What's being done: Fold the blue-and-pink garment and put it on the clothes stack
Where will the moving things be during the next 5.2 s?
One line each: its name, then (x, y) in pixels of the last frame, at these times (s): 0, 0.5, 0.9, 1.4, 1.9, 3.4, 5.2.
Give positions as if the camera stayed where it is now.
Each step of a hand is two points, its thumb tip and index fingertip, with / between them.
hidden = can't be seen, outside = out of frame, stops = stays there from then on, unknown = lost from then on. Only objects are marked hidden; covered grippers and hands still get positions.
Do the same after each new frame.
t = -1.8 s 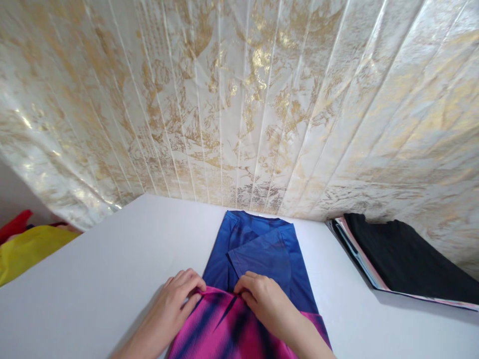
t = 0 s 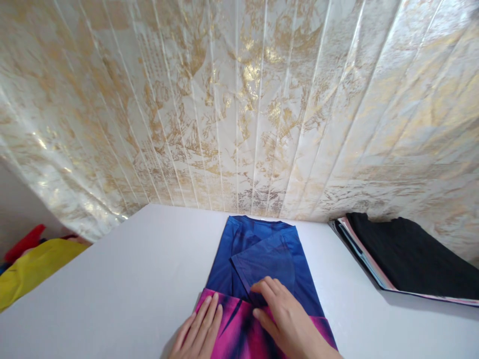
blue-and-pink jersey: (260, 292) (260, 302) (260, 300) (255, 302) (256, 302) (262, 300) (262, 300)
left hand: (222, 347)/(226, 310) outside/(239, 307) outside/(257, 329) outside/(322, 356) outside (209, 300)/(214, 304) unknown
right hand: (262, 308)/(252, 297) outside/(301, 322) (341, 353)/(333, 318) (331, 321)/(319, 317) (320, 322)/(311, 325) (229, 300)/(227, 304) unknown

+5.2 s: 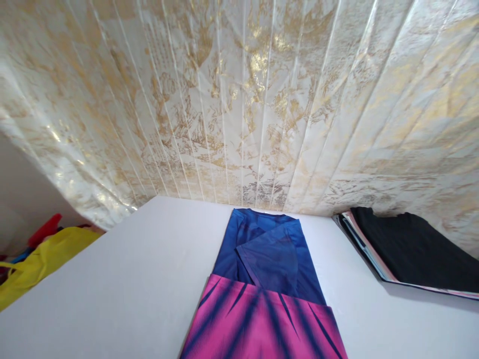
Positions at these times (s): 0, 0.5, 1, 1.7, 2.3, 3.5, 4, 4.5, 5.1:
blue-and-pink jersey: (266, 287) hidden hidden (266, 281) (265, 273) hidden (268, 278) (267, 248) (265, 245)

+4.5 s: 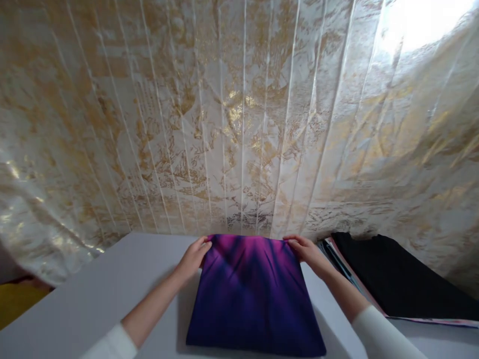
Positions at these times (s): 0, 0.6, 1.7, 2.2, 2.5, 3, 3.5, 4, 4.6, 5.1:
blue-and-pink jersey: (253, 294) (253, 288) (253, 291) (252, 290) (254, 293) (252, 295) (258, 304) (257, 299) (255, 298) (252, 301)
left hand: (216, 242)/(215, 246) (219, 267)/(218, 257) (206, 288)/(206, 269) (254, 319)/(254, 287) (262, 317)/(258, 285) (252, 304)/(244, 276) (251, 314)/(241, 282) (239, 293)/(235, 272) (233, 292)/(230, 270) (291, 262)/(288, 253)
right hand: (287, 240)/(284, 243) (293, 275)/(294, 263) (301, 287)/(298, 282) (298, 278)/(291, 269) (303, 282)/(291, 274) (271, 292)/(273, 273) (277, 305)/(278, 281) (287, 280)/(286, 268) (289, 288)/(287, 275) (312, 318)/(318, 329)

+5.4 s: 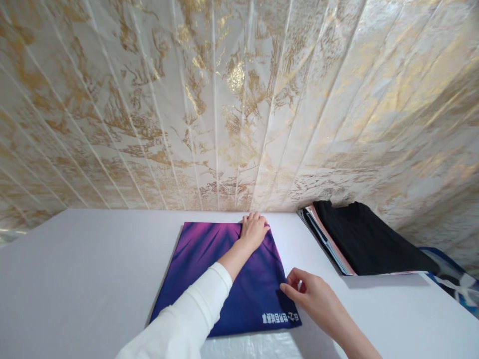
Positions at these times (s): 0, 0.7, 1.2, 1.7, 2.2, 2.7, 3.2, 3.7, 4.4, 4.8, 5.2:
blue-and-pink jersey: (227, 276) (227, 277) (227, 276) (228, 277) (226, 277) (229, 275) (226, 276) (227, 281) (222, 290) (225, 285) (225, 280)
left hand: (270, 226)/(267, 219) (271, 225)/(269, 218) (270, 224)/(267, 218) (273, 233)/(271, 228) (246, 246)/(247, 229) (220, 261)/(223, 239) (211, 265)/(209, 241) (153, 328)/(146, 343) (149, 306)/(142, 278) (247, 251)/(253, 244) (263, 229)/(259, 220)
right hand: (285, 284)/(291, 293) (282, 280)/(291, 291) (288, 284)/(302, 302) (288, 281)/(292, 291) (251, 293)/(256, 261) (264, 282)/(264, 254) (244, 280)/(251, 253) outside/(188, 299) (218, 345)/(202, 304) (292, 297)/(294, 301) (291, 291)/(292, 295)

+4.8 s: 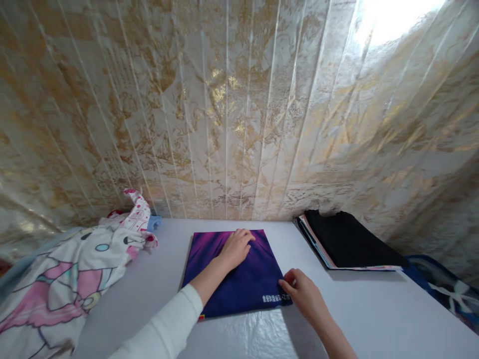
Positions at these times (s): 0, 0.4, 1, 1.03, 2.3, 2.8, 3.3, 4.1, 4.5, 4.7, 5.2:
blue-and-pink jersey: (234, 271) (233, 270) (233, 271) (233, 271) (235, 276) (251, 290) (285, 276) (228, 276) (248, 291) stops
left hand: (249, 245)/(254, 241) (262, 232)/(260, 225) (264, 232)/(262, 225) (265, 232)/(263, 226) (274, 252)/(269, 244) (289, 294)/(300, 281) (279, 263)/(296, 235) (198, 266)/(204, 251) (213, 274)/(214, 258) (210, 250)/(210, 247) (208, 245)/(208, 240)
right hand: (284, 281)/(286, 284) (283, 275)/(284, 278) (286, 278)/(283, 273) (286, 278)/(283, 272) (273, 266)/(274, 253) unknown

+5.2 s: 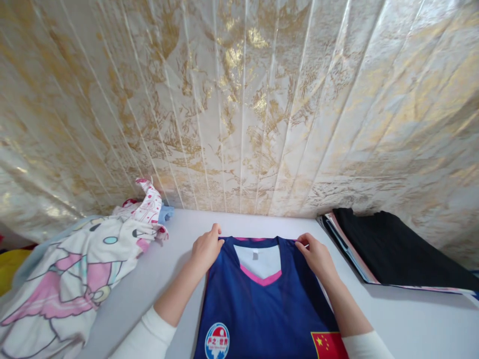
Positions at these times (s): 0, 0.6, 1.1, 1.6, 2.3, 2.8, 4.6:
left hand: (220, 242)/(220, 236) (238, 275)/(243, 254) (267, 297)/(277, 273) (296, 246)/(294, 238) (299, 243)/(294, 239) (298, 244)/(294, 241) (241, 297)/(232, 266)
right hand: (298, 243)/(298, 244) (302, 250)/(300, 242) (329, 303)/(333, 314) (326, 302)/(328, 298) (325, 309)/(321, 298) (333, 309)/(324, 292) unknown

